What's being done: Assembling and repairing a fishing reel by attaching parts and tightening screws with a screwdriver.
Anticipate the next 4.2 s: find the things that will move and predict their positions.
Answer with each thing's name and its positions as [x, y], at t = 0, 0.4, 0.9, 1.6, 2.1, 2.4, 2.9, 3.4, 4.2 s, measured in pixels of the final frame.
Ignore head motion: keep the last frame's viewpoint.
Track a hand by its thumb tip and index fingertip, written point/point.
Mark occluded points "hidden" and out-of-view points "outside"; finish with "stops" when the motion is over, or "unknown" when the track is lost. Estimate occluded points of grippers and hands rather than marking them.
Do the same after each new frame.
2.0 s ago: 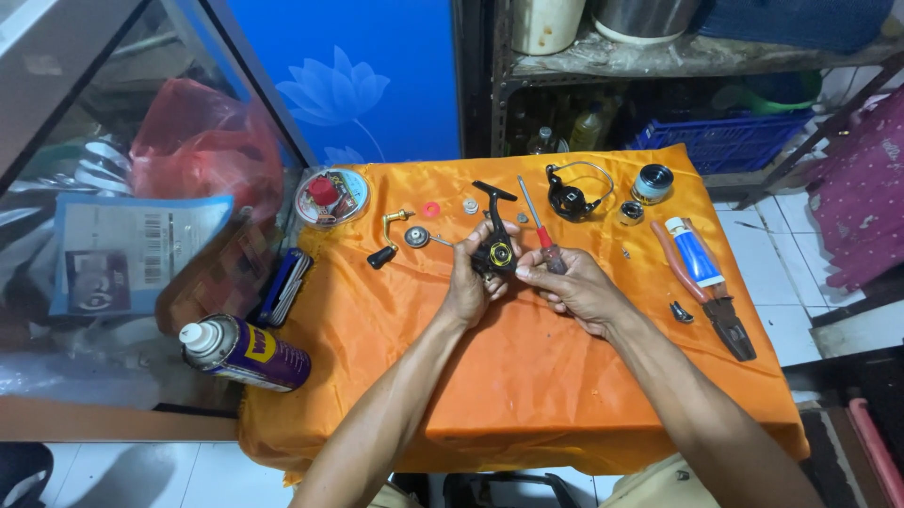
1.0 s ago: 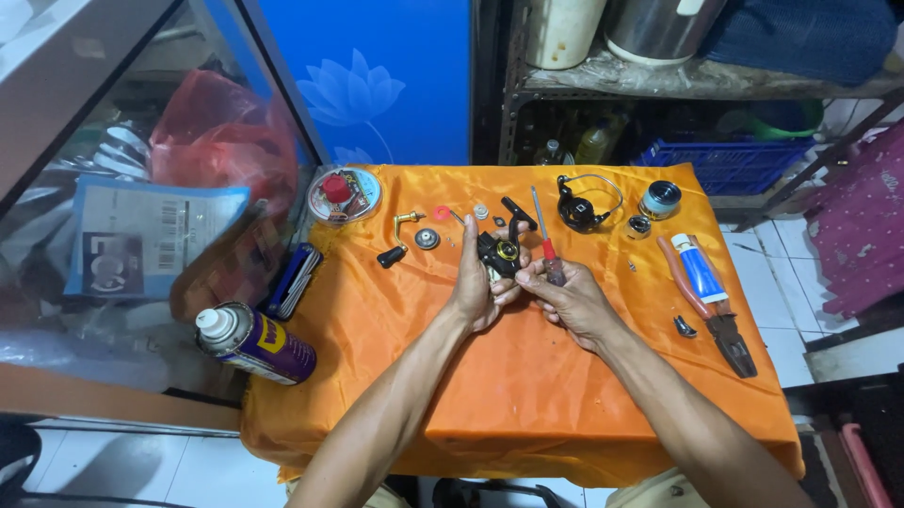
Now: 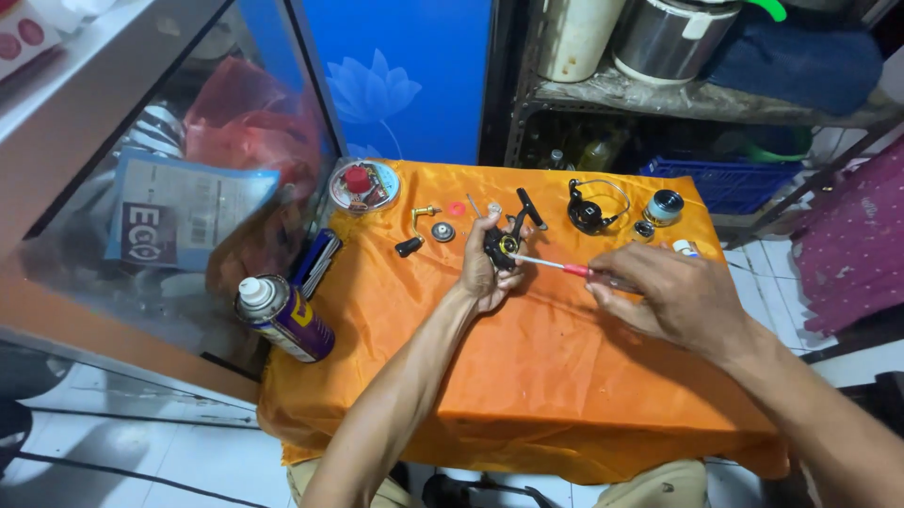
red-handled screwdriver: [573, 270] [572, 283] [565, 284] [565, 282] [564, 276] [568, 284] stops
left hand: [495, 210]/[531, 229] [503, 221]/[530, 243] [505, 220]/[538, 237] [509, 224]/[536, 240] [507, 227]/[534, 240] stops
right hand: [595, 289]/[591, 269] [590, 298]/[589, 281] [586, 301]/[586, 287] [578, 295]/[587, 286] [585, 285]/[591, 274] [577, 309]/[594, 281] [590, 311]/[593, 284] [584, 314]/[600, 287] [599, 292]/[594, 277]

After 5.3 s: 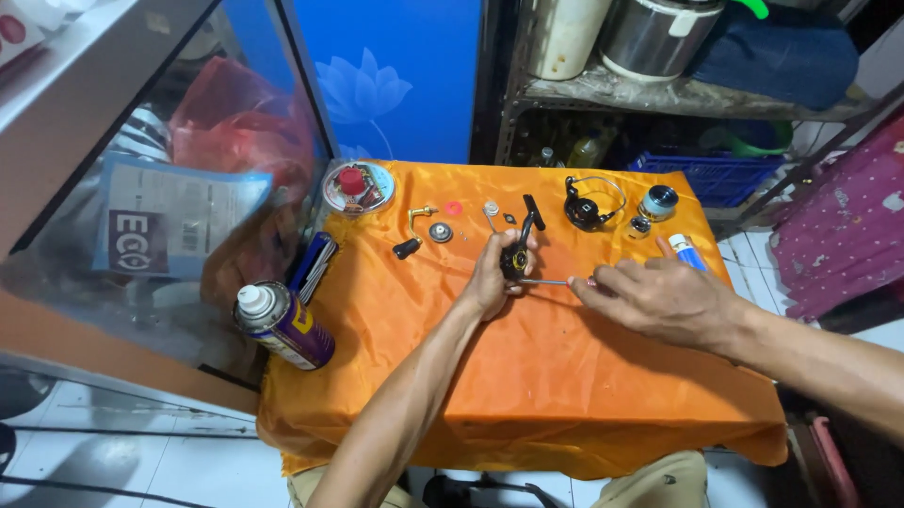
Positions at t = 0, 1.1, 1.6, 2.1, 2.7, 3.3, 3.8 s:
red-handled screwdriver: [576, 284] [577, 291] [570, 283] [569, 283] [569, 287] [573, 289] [631, 233]
left hand: [514, 232]/[536, 242] [517, 233]/[539, 244] [514, 232]/[535, 245] [513, 234]/[537, 246] [512, 232]/[532, 249] [515, 228]/[541, 247] [491, 204]/[529, 237]
right hand: [610, 293]/[589, 290] [598, 313]/[591, 290] [596, 292]/[578, 290] [598, 287]/[577, 287] [578, 308]/[577, 294] [585, 314]/[576, 292] [642, 259]/[632, 222]

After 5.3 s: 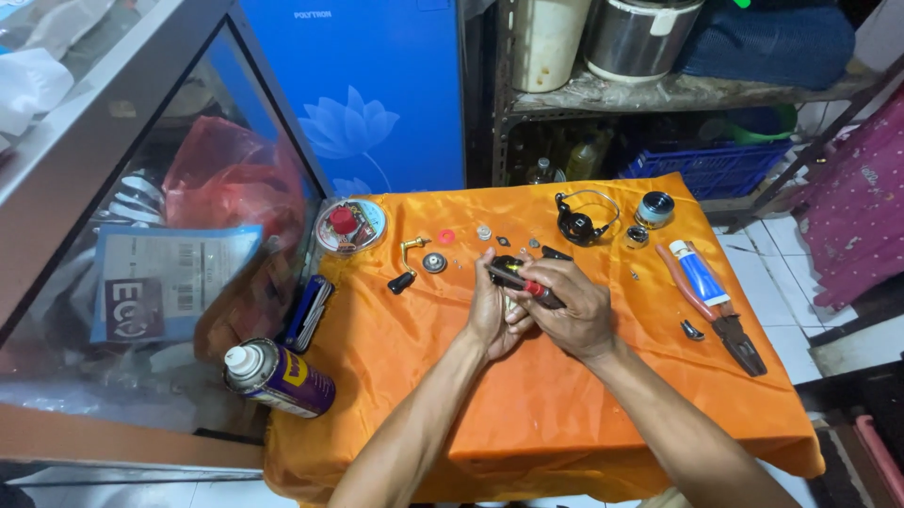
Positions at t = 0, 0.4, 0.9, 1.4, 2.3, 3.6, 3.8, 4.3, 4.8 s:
black and gold fishing reel body: [508, 270] [511, 271] [501, 280] [522, 287] [549, 291] [489, 278] [490, 279] stops
red-handled screwdriver: [534, 288] [537, 293] [588, 262] [607, 269] [632, 265] [588, 257] [557, 293] [552, 307] [552, 297]
left hand: [492, 247]/[532, 263] [497, 250]/[537, 268] [488, 257]/[526, 260] [519, 261]/[552, 276] [537, 310]/[562, 292] [469, 243]/[511, 242] [467, 244]/[517, 242] [481, 247]/[518, 264] [482, 245]/[510, 274]
right hand: [513, 287]/[519, 272] [516, 291]/[523, 275] [554, 267]/[582, 241] [570, 261]/[587, 260] [592, 247]/[608, 249] [573, 270]/[573, 248] [579, 323]/[564, 289] [571, 320]/[561, 303] [572, 308]/[566, 294]

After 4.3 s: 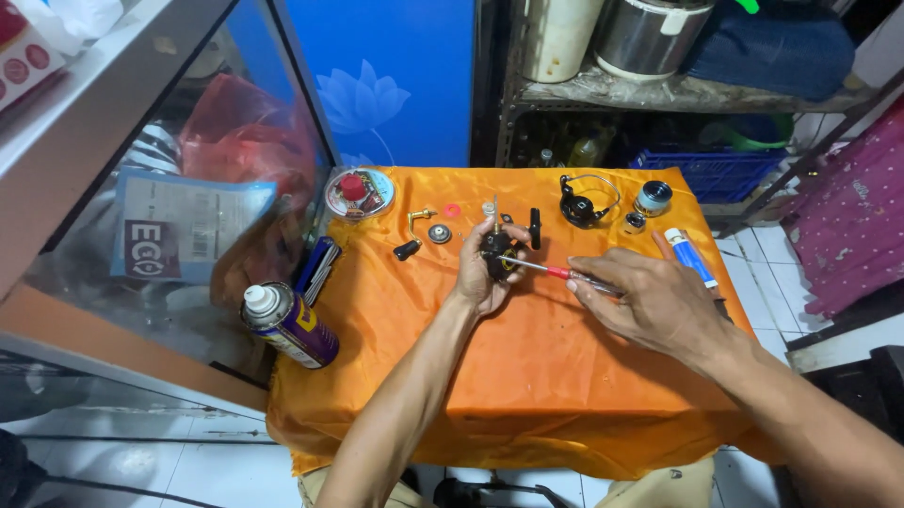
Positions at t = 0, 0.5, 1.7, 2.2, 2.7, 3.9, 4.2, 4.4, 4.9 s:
left hand: [490, 218]/[524, 237] [492, 216]/[517, 245] [498, 225]/[525, 250] [502, 229]/[531, 255] [491, 224]/[518, 244] [488, 219]/[518, 240] [493, 224]/[522, 245] [487, 220]/[517, 242] [487, 219]/[519, 236]
right hand: [576, 283]/[567, 268] [577, 273]/[572, 261] [571, 277]/[594, 266] [579, 273]/[591, 309] [585, 268]/[583, 292] [571, 272]/[577, 245] [573, 273]/[588, 278] [568, 268]/[586, 247] [573, 278]/[595, 267]

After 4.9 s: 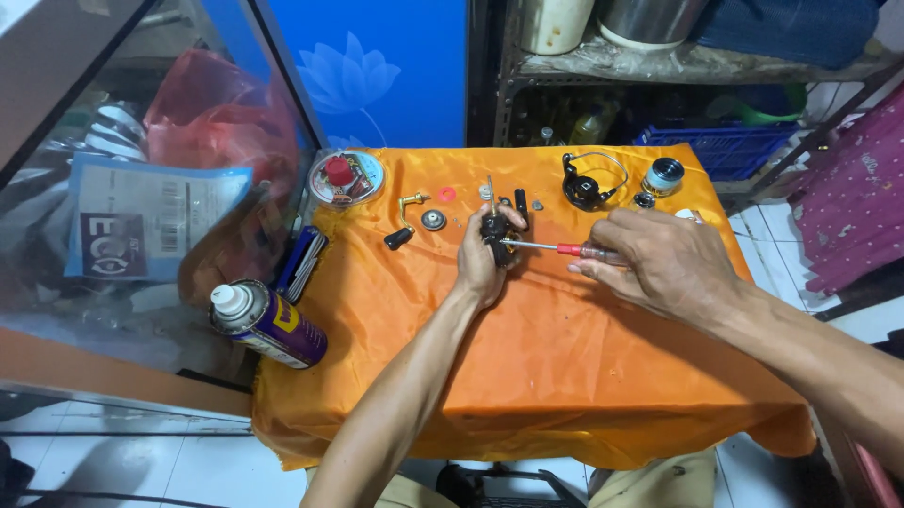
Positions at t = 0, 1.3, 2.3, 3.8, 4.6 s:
red-handled screwdriver: [568, 248] [571, 246] [595, 256] [584, 250] [583, 252]
left hand: [484, 204]/[519, 223] [486, 197]/[517, 231] [465, 203]/[491, 219] [482, 209]/[526, 227] [494, 217]/[549, 221]
right hand: [579, 269]/[603, 256] [581, 251]/[630, 252] [601, 273]/[638, 263] [595, 262]/[623, 257] [591, 258]/[630, 266]

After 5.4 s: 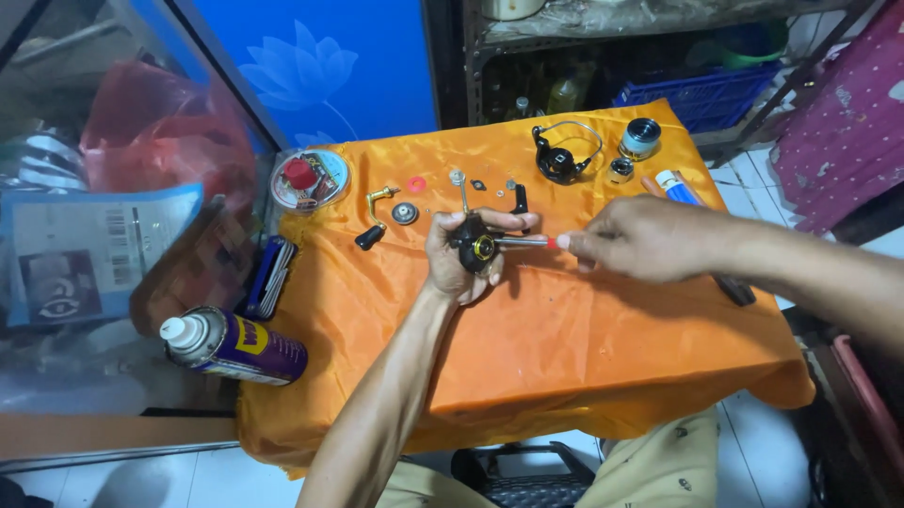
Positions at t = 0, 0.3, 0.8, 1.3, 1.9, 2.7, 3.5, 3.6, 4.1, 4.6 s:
left hand: [457, 215]/[519, 221] [462, 213]/[520, 222] [462, 211]/[518, 221] [460, 208]/[518, 211] [466, 213]/[524, 210] [463, 213]/[520, 210] [462, 214]/[518, 208] [460, 217]/[517, 209] [466, 215]/[523, 211] [492, 220]/[495, 156]
right hand: [566, 239]/[580, 273] [577, 221]/[608, 232] [564, 247]/[564, 247] [580, 249]/[570, 227] [567, 258]/[604, 234] [599, 219]/[608, 248] [563, 262]/[620, 243] [570, 252]/[620, 250] [571, 251]/[614, 244] [569, 246]/[600, 234]

